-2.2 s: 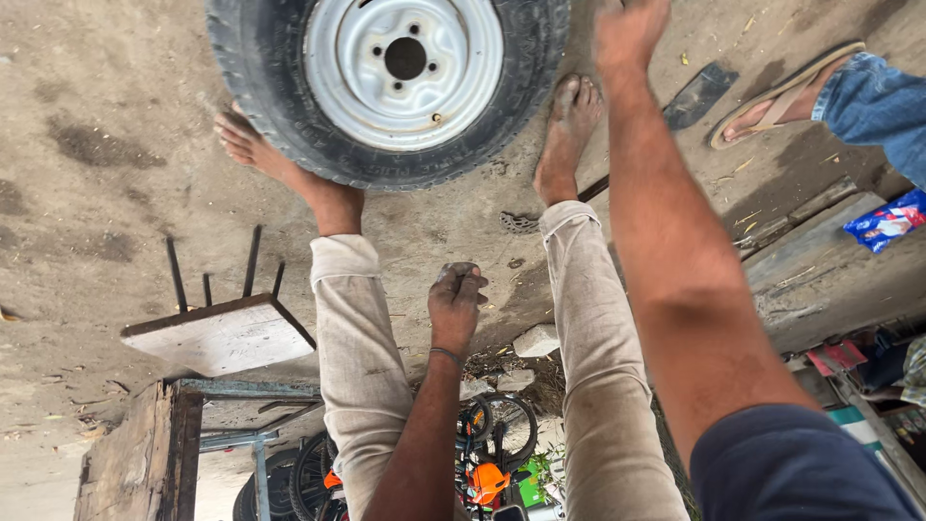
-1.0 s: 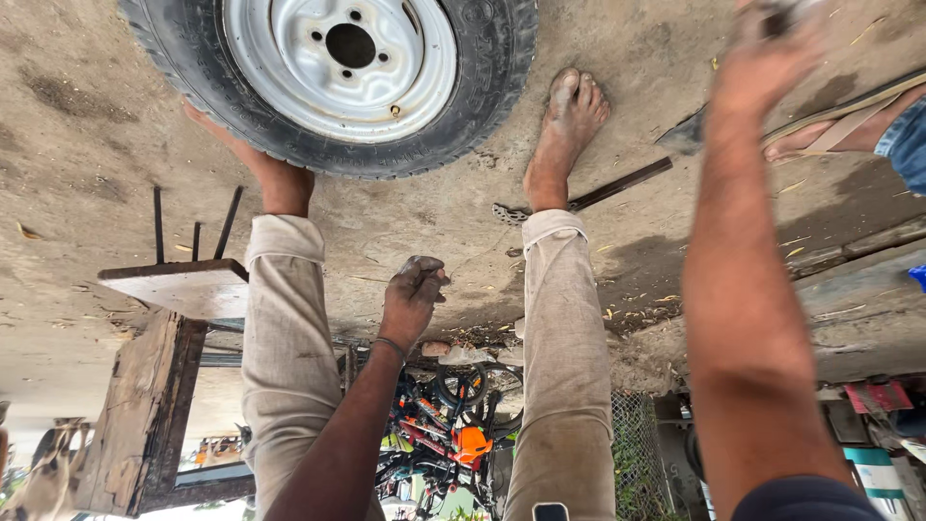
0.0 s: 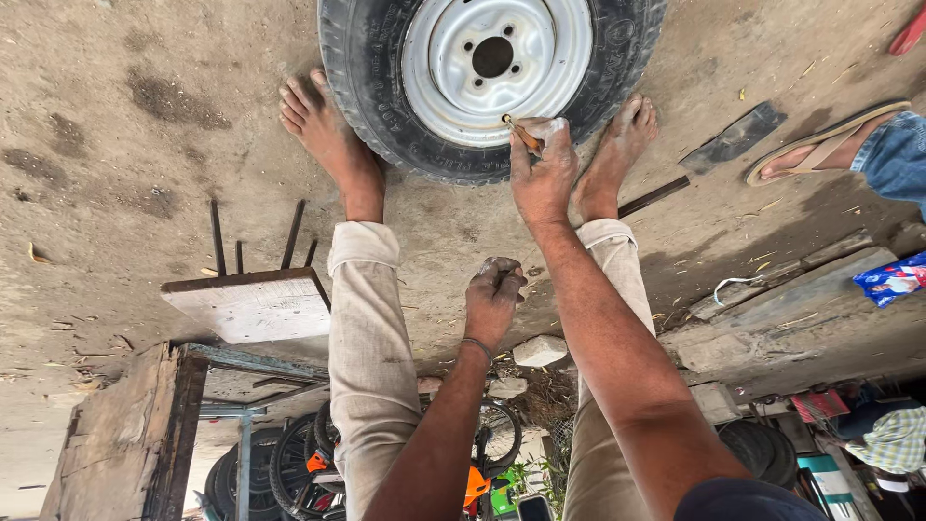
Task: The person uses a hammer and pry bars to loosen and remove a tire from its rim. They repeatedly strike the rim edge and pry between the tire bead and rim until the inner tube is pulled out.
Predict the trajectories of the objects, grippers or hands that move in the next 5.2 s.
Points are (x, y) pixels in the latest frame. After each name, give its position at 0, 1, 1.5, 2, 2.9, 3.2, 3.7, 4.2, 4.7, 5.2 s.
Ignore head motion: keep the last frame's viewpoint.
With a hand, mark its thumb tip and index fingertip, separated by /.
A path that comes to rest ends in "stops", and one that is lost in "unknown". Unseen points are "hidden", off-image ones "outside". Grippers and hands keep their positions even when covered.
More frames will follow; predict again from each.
small orange-handled valve tool: (528, 139) (527, 138) hidden hidden hidden hidden hidden hidden hidden (505, 118)
right hand: (515, 137)/(529, 127) (505, 121)/(524, 158) (506, 126)/(526, 137) (500, 124)/(514, 100) (505, 127)/(519, 103) (505, 125)/(517, 105) (499, 121)/(510, 101) (498, 127)/(509, 103) stops

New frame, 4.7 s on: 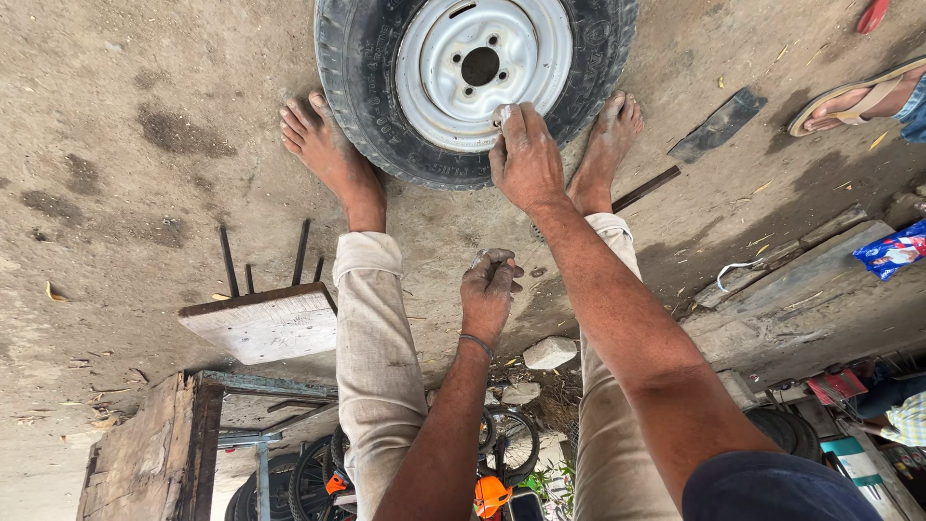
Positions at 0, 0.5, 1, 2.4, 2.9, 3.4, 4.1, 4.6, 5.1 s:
small orange-handled valve tool: hidden (501, 125) (501, 130) (498, 132) (558, 111) hidden hidden (659, 1) (659, 1)
right hand: (497, 133)/(505, 110) (499, 134)/(506, 114) (501, 133)/(505, 117) (496, 139)/(506, 129) (550, 97)/(560, 92) unknown

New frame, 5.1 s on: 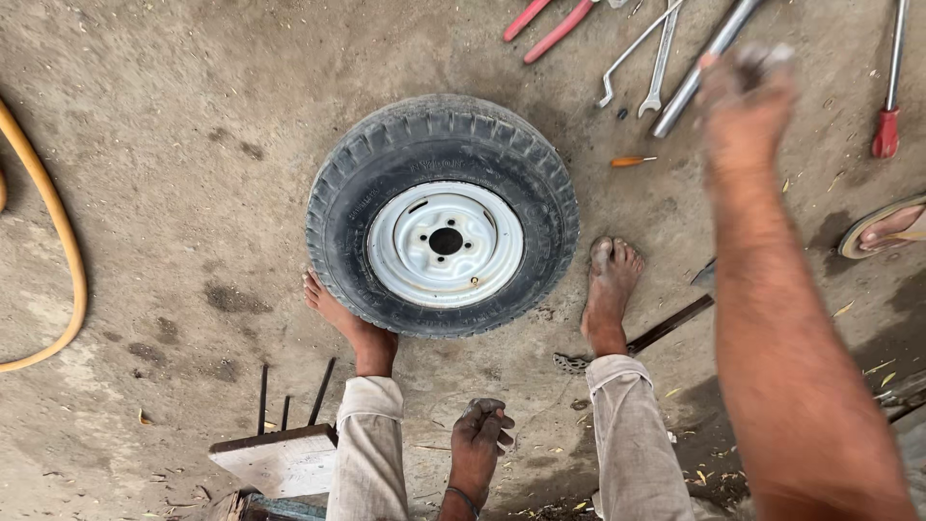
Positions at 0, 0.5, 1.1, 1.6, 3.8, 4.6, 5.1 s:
steel-handled hammer: (709, 61) (723, 54) (600, 306) (504, 242) (498, 236) (513, 292) (500, 283)
left hand: (497, 411)/(503, 410) (499, 416)/(505, 415) (499, 414)/(506, 412) (488, 402)/(496, 398) outside unknown
right hand: (697, 77)/(726, 73) (672, 107)/(705, 92) (530, 280)/(538, 289) (504, 301)/(504, 303) (495, 295)/(517, 265) (501, 276)/(508, 272) (493, 285)/(498, 277)

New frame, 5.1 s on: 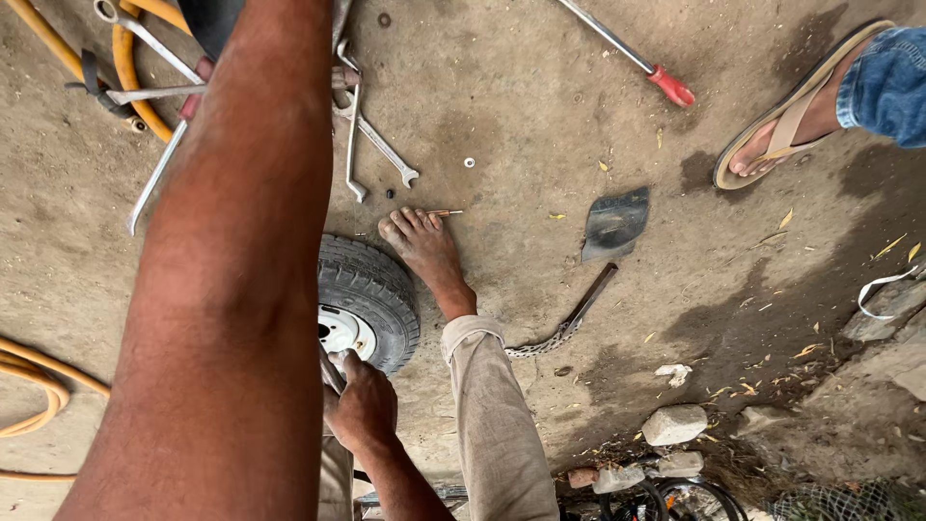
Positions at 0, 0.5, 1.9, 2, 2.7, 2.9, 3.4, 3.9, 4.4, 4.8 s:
steel-handled hammer: (330, 370) (340, 352) (328, 446) (342, 442) (291, 486) (203, 488) (68, 505) outside (94, 482) (234, 430)
steel chisel-like pry bar: hidden (266, 164) (227, 447) (224, 431) (147, 347) (171, 328) (244, 336) (256, 327) (230, 360) (145, 455)
right hand: (316, 380)/(337, 360) (332, 377)/(350, 348) (300, 449)/(319, 446) (314, 440)/(335, 437) (263, 476)/(284, 480) (187, 487)/(206, 488) outside/(107, 516) outside (119, 489)/(126, 512) (223, 454)/(256, 436)

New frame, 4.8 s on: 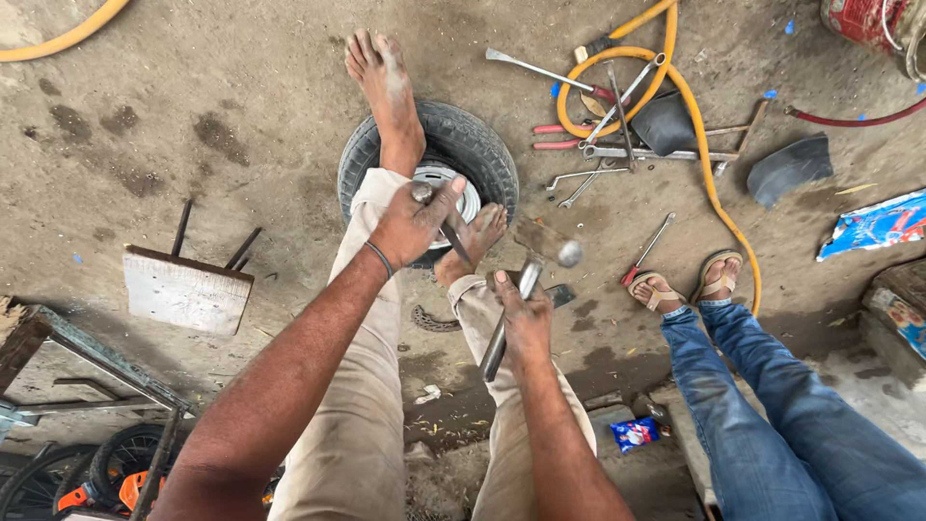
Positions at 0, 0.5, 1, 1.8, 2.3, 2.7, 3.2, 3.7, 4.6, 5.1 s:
small tire on white rim: (431, 184) (431, 184) (431, 184) (431, 222) (413, 190) stops
steel-handled hammer: (530, 275) (473, 351) (464, 392) (461, 386) (439, 388) (464, 407) (433, 352) (452, 334) (481, 263) (507, 245)
steel chisel-like pry bar: (446, 227) (484, 309) (456, 359) (454, 361) (435, 363) (451, 369) (392, 253) (372, 158) (430, 181) (449, 195)
left hand: (464, 185)/(453, 218) (453, 234)/(439, 229) (447, 262)/(438, 252) (459, 241)/(436, 248) (296, 204)/(269, 208) (436, 356)/(449, 337) (404, 198)/(415, 212) (402, 135)/(406, 152) (448, 169)/(432, 175) (463, 195)/(443, 189)
right hand: (500, 276)/(498, 278) (486, 325)/(460, 339) (455, 390)/(442, 404) (440, 386)/(436, 396) (423, 390)/(418, 396) (434, 417)/(429, 414) (408, 364)/(409, 358) (427, 344)/(427, 346) (449, 287)/(455, 298) (472, 263)/(481, 283)

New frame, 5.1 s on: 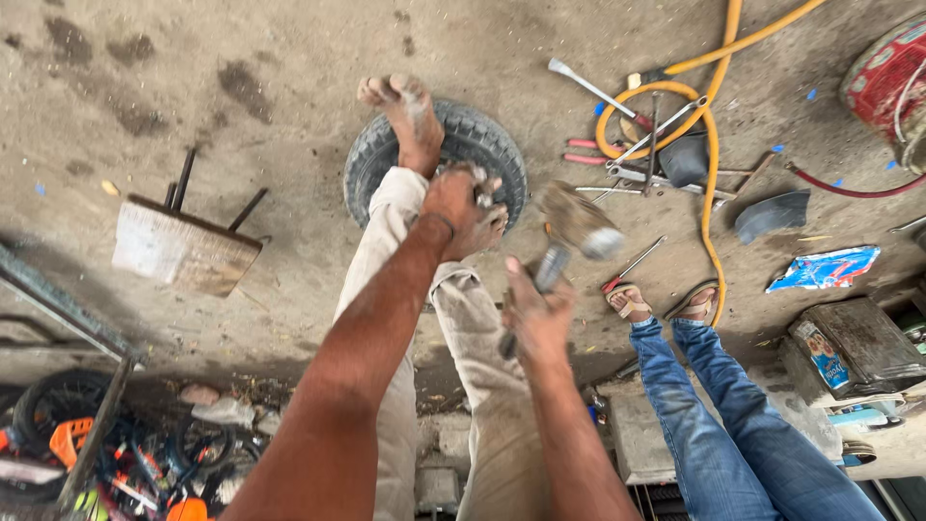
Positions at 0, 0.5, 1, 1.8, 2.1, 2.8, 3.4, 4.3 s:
steel-handled hammer: (553, 263) (545, 263) (563, 272) (813, 403) (550, 291) (508, 246) (549, 277) (576, 256)
steel chisel-like pry bar: (483, 195) (506, 213) (503, 217) (531, 223) (512, 228) (474, 202) (510, 225) (453, 185)
left hand: (499, 198)/(478, 188) (508, 208)/(503, 199) (511, 206)/(503, 203) (530, 214)/(519, 208) (512, 230)/(504, 213) (490, 185)/(474, 187) (510, 205)/(502, 204) (480, 182)/(458, 180)
right hand: (515, 275)/(521, 295) (506, 259)/(514, 278) (526, 253)/(524, 282) (701, 327)/(680, 343) (508, 285)/(510, 304) (485, 251)/(499, 269) (519, 270)/(525, 287) (529, 261)/(538, 280)

